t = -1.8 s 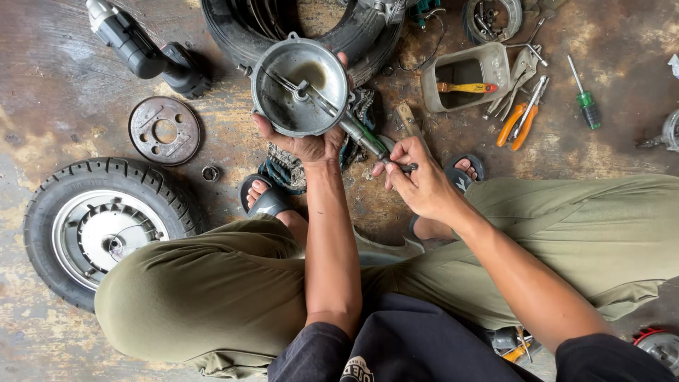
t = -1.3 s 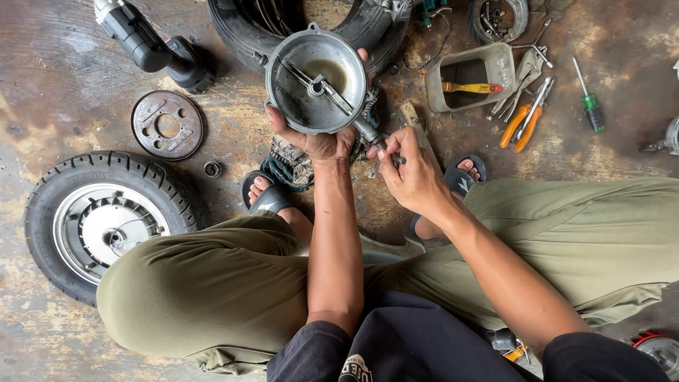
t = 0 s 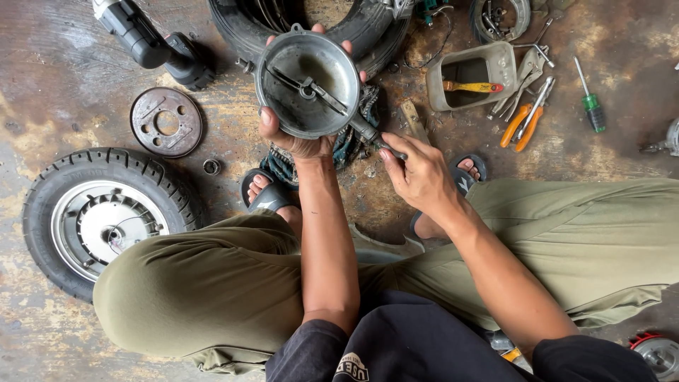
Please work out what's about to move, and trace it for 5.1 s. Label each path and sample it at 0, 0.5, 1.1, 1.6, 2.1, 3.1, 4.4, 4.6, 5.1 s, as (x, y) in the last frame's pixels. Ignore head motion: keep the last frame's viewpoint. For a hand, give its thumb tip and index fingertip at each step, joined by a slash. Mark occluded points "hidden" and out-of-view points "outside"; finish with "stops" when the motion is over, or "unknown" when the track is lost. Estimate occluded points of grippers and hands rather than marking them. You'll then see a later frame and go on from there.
round metal clutch cover with lever: (308, 85) (310, 83) (310, 76) (307, 53) (341, 24) (400, 37) (420, 26) stops
left hand: (257, 110)/(268, 36) (264, 109)/(276, 34) (259, 98)/(284, 22) (262, 87)/(280, 33) (290, 33)/outside (336, 34)/(387, 2) (352, 50)/(389, 67) (349, 48)/(394, 43) (346, 47)/(415, 51)
right hand: (386, 153)/(380, 137) (383, 152)/(381, 136) (381, 156)/(370, 133) (376, 152)/(378, 110) (444, 46)/(430, 20) (452, 11)/(457, 37) (473, 9)/(468, 18) (472, 7)/(472, 24) (479, 4)/(478, 21)

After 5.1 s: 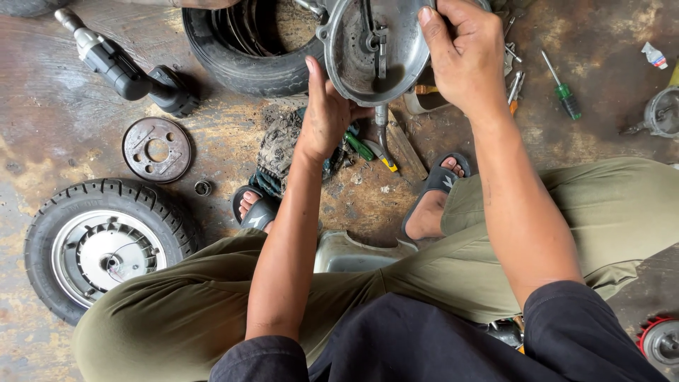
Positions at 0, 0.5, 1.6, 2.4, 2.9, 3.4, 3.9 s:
round metal clutch cover with lever: (377, 41) (394, 23) (384, 26) stops
left hand: (305, 69)/(377, 64) (380, 162)/(375, 114) (397, 165)/(364, 115) (370, 137)/(376, 121) (368, 134)/(373, 119) (369, 130)/(361, 110) (348, 127)/(336, 107)
right hand: (427, 16)/(430, 31) outside/(449, 3) (445, 4)/(443, 4) (452, 2)/(451, 23) (452, 1)/(455, 31) (443, 8)/(448, 18) (442, 32)/(433, 3)

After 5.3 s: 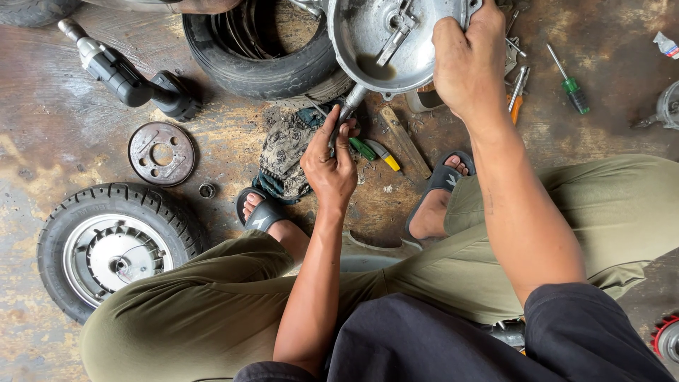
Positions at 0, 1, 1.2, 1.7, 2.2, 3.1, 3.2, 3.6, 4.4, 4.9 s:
left hand: (347, 129)/(335, 106) (352, 131)/(342, 108) (349, 132)/(344, 114) (349, 135)/(342, 110) (347, 134)/(345, 118) (348, 133)/(342, 116) (347, 133)/(342, 116) (347, 133)/(342, 116) (348, 133)/(345, 118) (338, 131)/(352, 126)
right hand: (449, 30)/(437, 33) (455, 27)/(451, 44) (453, 27)/(447, 47) (458, 27)/(449, 40) (450, 30)/(444, 46) (451, 29)/(442, 43) (451, 28)/(441, 43) (451, 28)/(443, 42) (452, 29)/(442, 42) (455, 30)/(446, 48)

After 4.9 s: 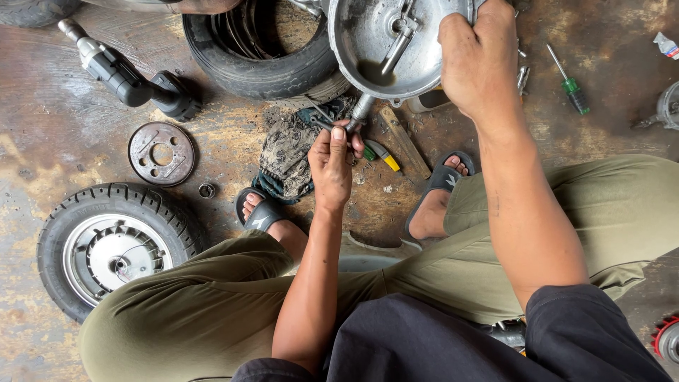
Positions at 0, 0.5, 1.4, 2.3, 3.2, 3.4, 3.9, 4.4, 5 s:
round metal clutch cover with lever: (396, 30) (391, 34) (391, 36) (405, 30) (395, 44) (394, 50) (395, 46) (393, 47) (381, 51)
dirty teal rag: (292, 151) (292, 151) (292, 151) (292, 151) (319, 137) (324, 144) (357, 136) (356, 131) (343, 131)
left hand: (338, 131)/(353, 126) (334, 129)/(357, 132) (336, 126)/(358, 137) (365, 133)/(363, 122) (281, 147)/(288, 149) (295, 133)/(306, 138) (349, 129)/(348, 111) (363, 125)/(345, 113) (348, 122)/(344, 127)
right hand: (456, 29)/(447, 47) (452, 30)/(443, 44) (448, 31)/(443, 47) (466, 25)/(450, 15) (444, 36)/(443, 63) (442, 45)/(424, 32) (440, 40)/(423, 25) (436, 40)/(417, 27) (432, 45)/(414, 38)

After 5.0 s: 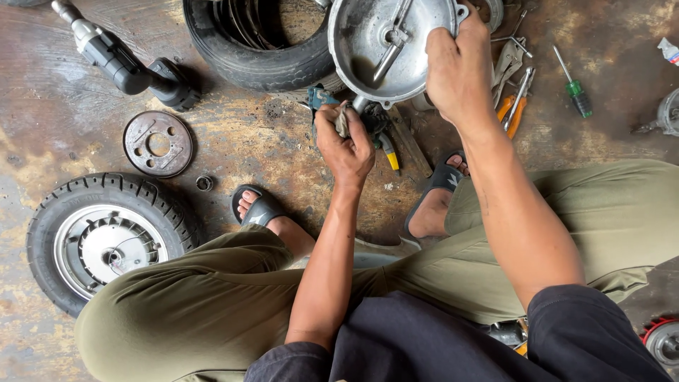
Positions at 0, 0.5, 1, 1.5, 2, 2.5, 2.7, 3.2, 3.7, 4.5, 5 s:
round metal clutch cover with lever: (388, 40) (382, 46) (393, 36) (400, 33) (397, 33) (409, 25) (410, 25) (417, 24) (421, 22) stops
dirty teal rag: (348, 119) (360, 131) (322, 142) (302, 147) stops
left hand: (351, 112)/(347, 117) (325, 111)/(334, 91) (293, 113)/(294, 108) (359, 117)/(352, 113) (311, 108)/(332, 111) (345, 108)/(374, 111) (349, 113)/(363, 100) (347, 117)/(344, 94) (358, 121)/(345, 114) (361, 126)/(347, 121) (361, 126)/(347, 124)
right hand: (440, 36)/(423, 28) (434, 38)/(420, 41) (450, 32)/(439, 36) (454, 30)/(446, 46) (454, 28)/(442, 46) (469, 22)/(453, 0) (469, 24)/(456, 7) (475, 8)/(463, 11) (479, 7)/(464, 26) outside/(464, 13) outside/(466, 17)

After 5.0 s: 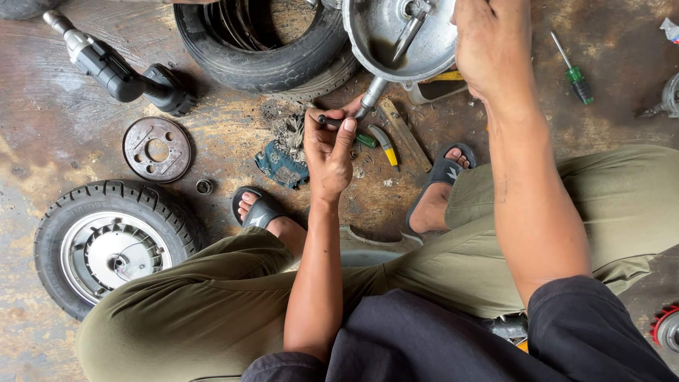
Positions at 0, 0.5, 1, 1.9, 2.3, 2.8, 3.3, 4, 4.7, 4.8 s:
round metal clutch cover with lever: (410, 16) (411, 17) (411, 16) (413, 15) (409, 18) (413, 19) (405, 23) (400, 28) stops
left hand: (352, 124)/(338, 122) (356, 125)/(338, 126) (364, 126)/(348, 131) (293, 119)/(347, 119) (323, 119)/(349, 101) (381, 162)/(371, 106) (372, 165)/(372, 114) (383, 174)/(373, 112) (371, 169)/(376, 117) (374, 173)/(376, 117)
right hand: outside/(451, 5) outside/(453, 8) outside/(460, 17) outside/(455, 3) outside/(450, 7) outside/(457, 19) (464, 4)/(447, 0) (466, 5)/(452, 11) (468, 13)/(461, 17) (466, 7)/(457, 14)

